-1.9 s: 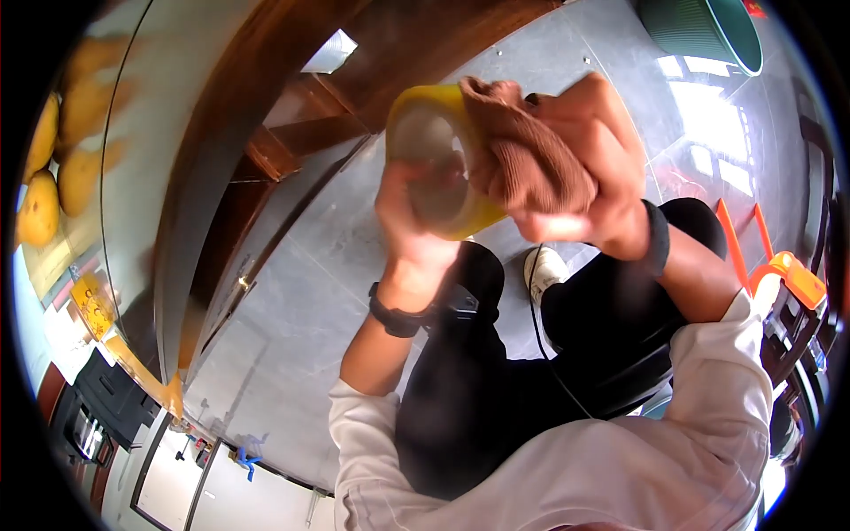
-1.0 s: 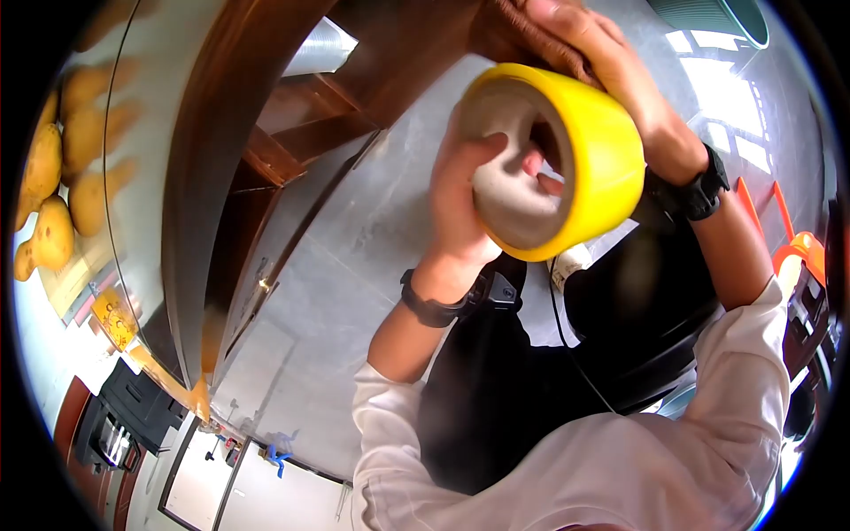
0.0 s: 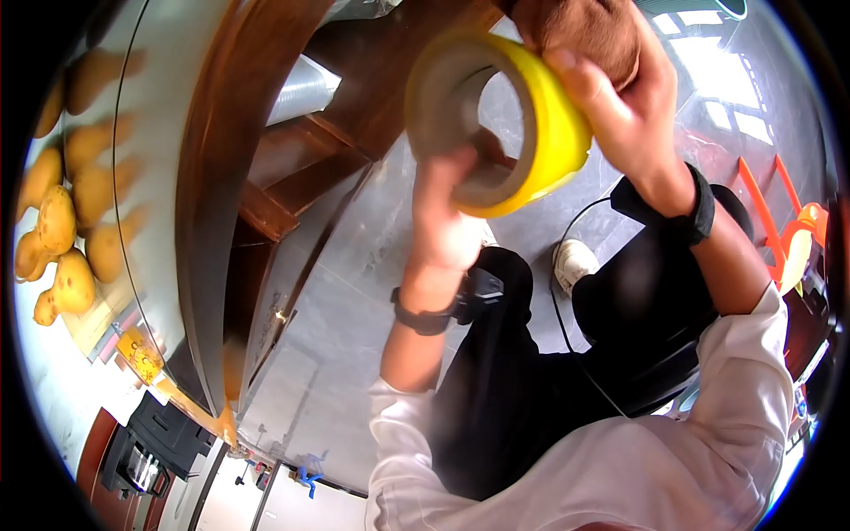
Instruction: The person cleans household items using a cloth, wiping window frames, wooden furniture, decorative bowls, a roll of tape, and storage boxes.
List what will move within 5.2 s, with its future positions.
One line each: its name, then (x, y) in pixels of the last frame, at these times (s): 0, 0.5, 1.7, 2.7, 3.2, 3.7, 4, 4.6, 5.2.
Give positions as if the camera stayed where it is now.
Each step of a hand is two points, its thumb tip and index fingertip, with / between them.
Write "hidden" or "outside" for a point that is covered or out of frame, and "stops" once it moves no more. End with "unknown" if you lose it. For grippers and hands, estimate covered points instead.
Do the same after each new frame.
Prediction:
yellow tape roll: (497, 122) (442, 92) (126, 340) stops
brown cloth: (582, 37) (512, 173) (453, 85) (507, 72) (534, 68) (602, 99) (632, 105) (599, 82) (562, 52)
left hand: (448, 144)/(478, 99) (402, 129)/(469, 91) (119, 368)/(118, 335) unknown
right hand: (552, 69)/(559, 3) (497, 174)/(499, 172) (430, 92)/(449, 55) unknown

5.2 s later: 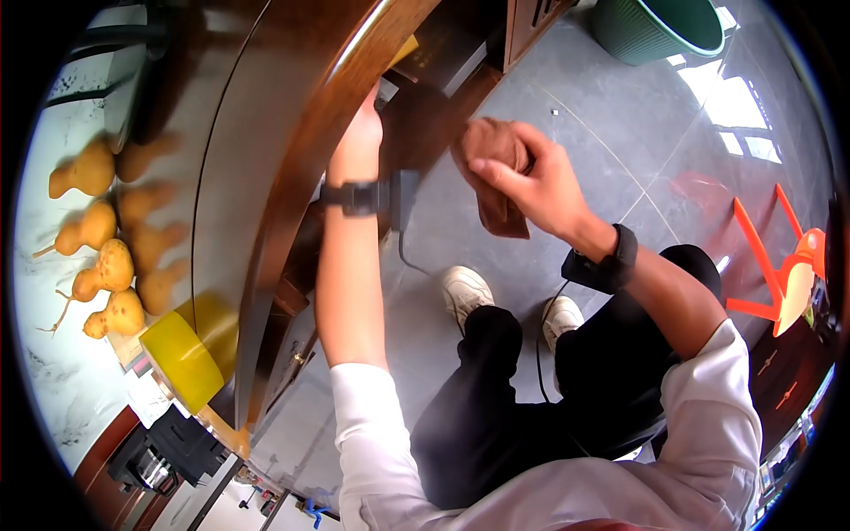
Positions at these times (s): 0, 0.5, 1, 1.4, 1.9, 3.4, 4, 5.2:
brown cloth: (493, 170) (425, 251) (403, 258) (391, 207) (411, 303) (454, 246) (456, 214) (492, 232)
red and gold box: (402, 50) (438, 191) (399, 259) (431, 281) (407, 250) (411, 289) (440, 274) (425, 233)
left hand: (335, 51)/(341, 47) (418, 263)/(385, 219) (397, 313)/(372, 278) (434, 315)/(394, 280) (452, 294)/(365, 285) (340, 335)/(340, 284) (360, 295)/(386, 268) (371, 283)/(394, 251)
right hand: (480, 162)/(490, 144) (427, 250)/(426, 233) (413, 276)/(404, 257) (405, 225)/(387, 197) (431, 311)/(420, 297) (450, 262)/(434, 226) (458, 244)/(444, 198) (471, 251)/(480, 224)

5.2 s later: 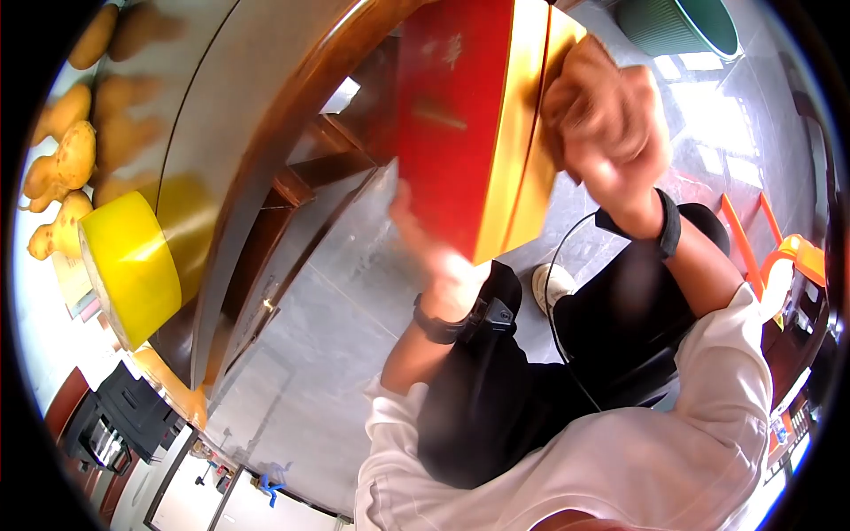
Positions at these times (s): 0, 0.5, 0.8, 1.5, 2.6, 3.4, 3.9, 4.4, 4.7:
brown cloth: (595, 106) (553, 146) (528, 194) (515, 198) (519, 106) (552, 77) (501, 105) (453, 135) (451, 133)
red and gold box: (481, 126) (472, 191) (466, 188) (447, 172) (480, 189) (496, 188) (493, 215) (149, 129) (151, 64)
left hand: (405, 178)/(441, 142) (436, 251)/(468, 190) (446, 236)/(480, 175) (408, 208)/(452, 158) (412, 193)/(468, 155) (471, 259)/(459, 167) (515, 329)/(467, 216) (46, 271)/(79, 188) unknown
right hand: (567, 125)/(582, 97) (547, 183)/(553, 144) (529, 217)/(540, 173) (517, 222)/(530, 177) (515, 136)/(528, 102) (531, 104)/(528, 73) (485, 137)/(474, 94) (433, 141)/(428, 116) (442, 131)/(436, 115)

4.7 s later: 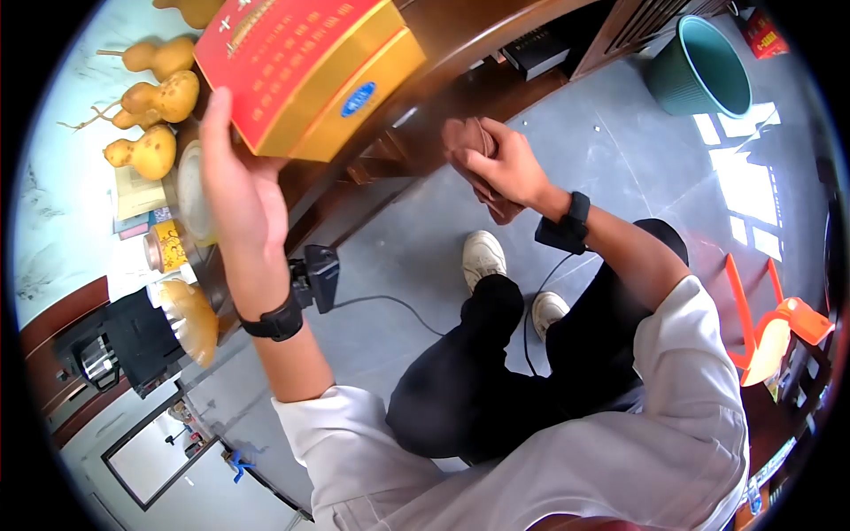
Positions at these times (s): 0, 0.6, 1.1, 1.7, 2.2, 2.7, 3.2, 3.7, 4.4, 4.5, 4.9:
brown cloth: (474, 157) (543, 146) (567, 121) (477, 132) (316, 397) (247, 454) (251, 476) (224, 408) (284, 422) (288, 424) (299, 424)
long dark box with magenta pattern: (535, 53) (535, 53) (507, 115) (456, 223) (290, 263) (207, 270) (247, 258) (202, 365) (242, 356) stops
left hand: (208, 98)/(236, 77) (484, 92)/(497, 91) (516, 70)/(518, 59) (447, 287)/(424, 241) (328, 408)/(292, 349) (299, 397)/(296, 338) (293, 379)/(322, 339) (267, 430)/(233, 341) (322, 434)/(286, 348) (325, 436)/(288, 347) (328, 440)/(284, 340)
right hand: (467, 154)/(467, 143) (536, 112)/(535, 117) (572, 82)/(566, 87) (475, 145)/(484, 115) (348, 401)/(316, 388) (271, 441)/(230, 448) (260, 465)/(240, 468) (236, 422)/(208, 384) (296, 427)/(260, 411) (299, 429)/(265, 414) (306, 418)/(271, 419)

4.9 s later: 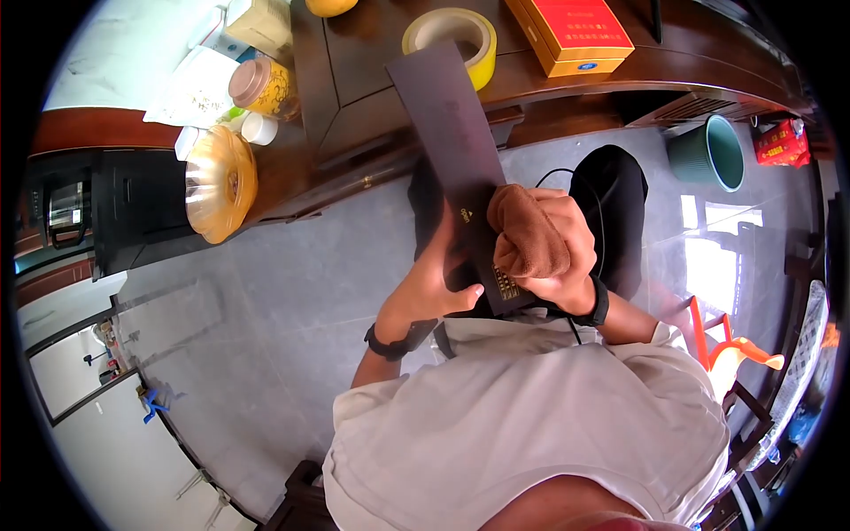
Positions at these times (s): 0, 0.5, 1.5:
right hand: (503, 244)/(525, 210) (502, 241)/(525, 212) (513, 250)/(539, 225)

